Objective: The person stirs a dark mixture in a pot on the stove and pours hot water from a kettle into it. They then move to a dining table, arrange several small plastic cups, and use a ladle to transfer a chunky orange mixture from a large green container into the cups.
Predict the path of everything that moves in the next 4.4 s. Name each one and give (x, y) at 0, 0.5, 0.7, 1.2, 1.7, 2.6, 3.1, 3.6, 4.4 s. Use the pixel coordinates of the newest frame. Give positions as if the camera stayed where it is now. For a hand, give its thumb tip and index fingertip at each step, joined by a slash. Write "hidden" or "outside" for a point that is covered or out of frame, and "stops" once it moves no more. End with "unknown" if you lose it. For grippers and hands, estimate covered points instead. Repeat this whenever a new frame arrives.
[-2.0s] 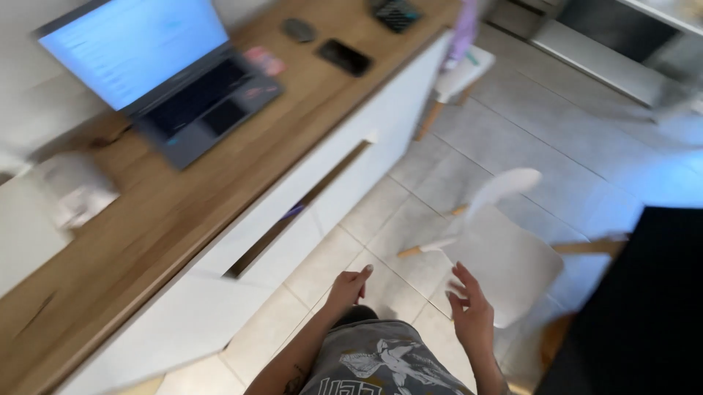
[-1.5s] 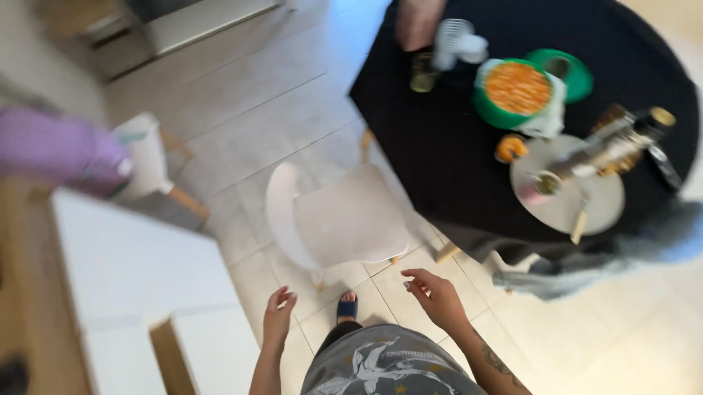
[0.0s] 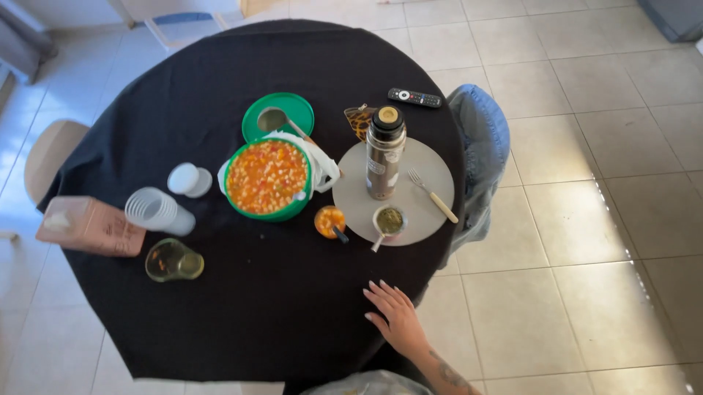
pink mate cup with metal straw: (388, 223) (388, 223) (388, 223) (386, 222) (371, 272) hidden hidden hidden outside
right hand: (370, 313)/(366, 291) (369, 310)/(365, 296) (366, 312)/(365, 298) (367, 235)/(405, 213) (348, 281)/(379, 258) unknown

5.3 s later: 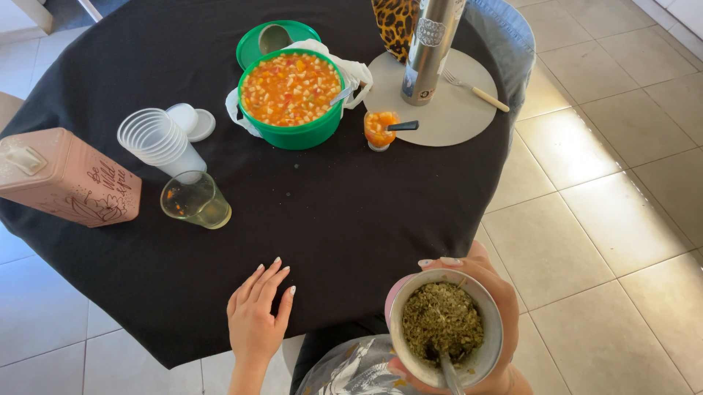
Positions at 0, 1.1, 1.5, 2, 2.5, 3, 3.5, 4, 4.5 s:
pink mate cup with metal straw: (443, 328) (446, 305) (441, 306) (445, 325) (445, 327) (442, 316) (431, 261) (381, 241) (382, 242)
left hand: (288, 289)/(287, 271) (290, 289)/(287, 270) (289, 289)/(287, 270) (288, 289)/(287, 270) (289, 289)/(286, 270) (289, 289)/(286, 270) (289, 290)/(287, 271) (377, 313)/(382, 294) (399, 302)/(396, 299)
right hand: (390, 360)/(453, 272) (398, 341)/(464, 254) (394, 344)/(456, 257) (392, 358)/(454, 271) (392, 362)/(455, 273) (390, 356)/(453, 266) (391, 292)/(452, 224) (362, 263)/(398, 212) (358, 264)/(395, 215)

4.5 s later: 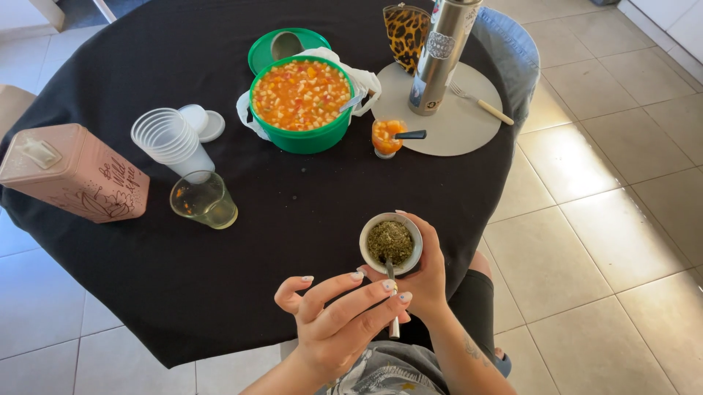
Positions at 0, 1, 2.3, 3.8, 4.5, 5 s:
pink mate cup with metal straw: (390, 244) (451, 116) (449, 124) stops
clear plastic cup: (180, 149) (180, 149) (180, 149) (180, 149) (177, 149) (191, 185)
left hand: (405, 304)/(402, 300) (348, 255)/(360, 239) (164, 334)/(154, 315) (260, 188)/(228, 164) (194, 146)/(138, 124) (211, 186)/(161, 154)
right hand: (363, 267)/(401, 219) (431, 130)/(467, 117) (267, 312)/(247, 282) (335, 235)/(331, 205) (196, 216)/(196, 202) (172, 197)/(153, 131)

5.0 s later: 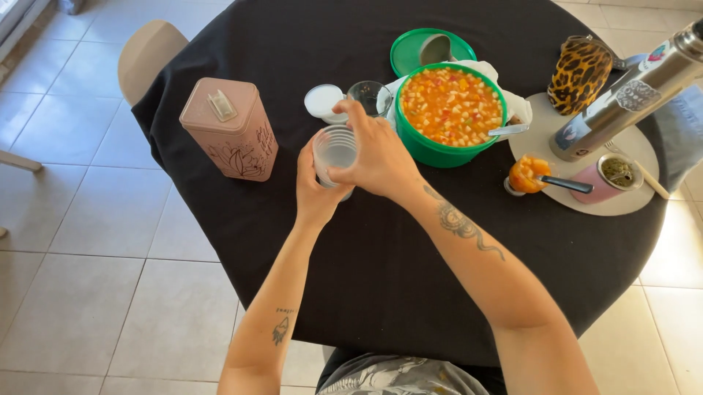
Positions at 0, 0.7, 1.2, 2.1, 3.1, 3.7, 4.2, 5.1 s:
clear plastic cup: (335, 149) (375, 195) stops
clear plastic cup: hidden hidden (352, 138) (436, 191) hidden (431, 200) stops
clear plastic cup: hidden hidden hidden hidden (374, 140) (379, 247) stops
clear plastic cup: hidden hidden hidden hidden hidden hidden (340, 143) (446, 252)
clear plastic cup: (335, 167) (323, 157) (348, 152) (342, 151) (346, 150) (344, 151) (339, 155) (344, 154)
left hand: (359, 175)/(322, 131) (349, 169)/(299, 124) (368, 168)/(332, 117) (365, 167)/(322, 117) (357, 169)/(326, 124) stops
right hand: (330, 178)/(338, 110) (373, 223)/(383, 167) (341, 171)/(360, 104) (429, 209)/(461, 160) (357, 181)/(377, 93) (369, 283)/(384, 221) (333, 167)/(340, 108) (433, 277)/(466, 231)

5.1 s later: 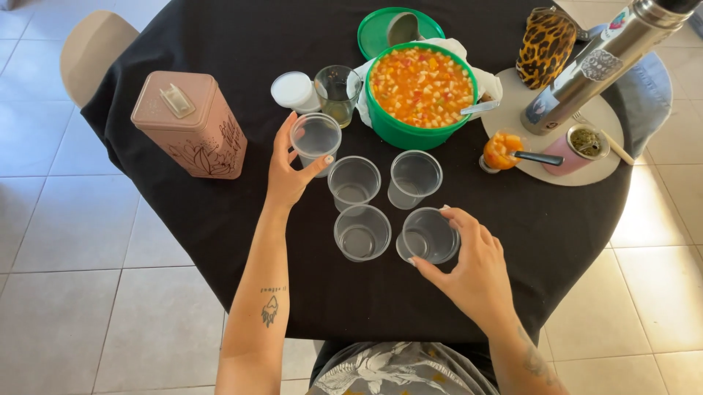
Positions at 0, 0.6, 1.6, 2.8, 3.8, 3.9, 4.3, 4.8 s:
clear plastic cup: (354, 183) (354, 183) hidden (351, 182) (293, 137) stops
clear plastic cup: (414, 179) (414, 179) (414, 179) (414, 179) (414, 179) (402, 187) (416, 184) (373, 158)
clear plastic cup: (315, 136) (315, 138) (300, 224) (303, 236) (303, 236) (302, 235) (284, 232) (280, 232)
clear plastic cup: (316, 144) (315, 146) (295, 156) (286, 170) (280, 178) stops
left hand: (329, 159)/(294, 114) (329, 161)/(294, 117) (309, 171)/(273, 127) (302, 193)/(255, 138) (298, 272)/(232, 205) (318, 280)/(247, 215) (300, 265)/(235, 219) (352, 278)/(348, 269)
right hand: (416, 262)/(446, 213) (413, 204)/(432, 167) (309, 257)/(281, 185) (379, 197)/(344, 175) (377, 153)/(384, 151) (406, 163)/(419, 165) (459, 189)/(450, 180) (400, 166)/(396, 160)

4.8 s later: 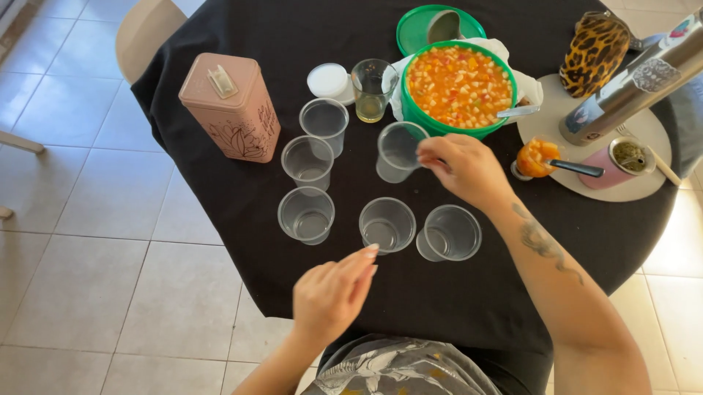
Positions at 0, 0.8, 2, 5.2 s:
clear plastic cup: (400, 150) (369, 145) stops
clear plastic cup: (387, 226) (357, 192) (357, 185) (357, 185)
ladle with wooden handle: (445, 27) (445, 27) (445, 27) (569, 228)
left hand: (369, 265)/(366, 255) (373, 224)/(382, 210) (418, 315)/(437, 309) unknown
right hand: (426, 162)/(423, 155) (472, 256)/(474, 223) (540, 88)/(524, 85) (587, 221)/(589, 229)

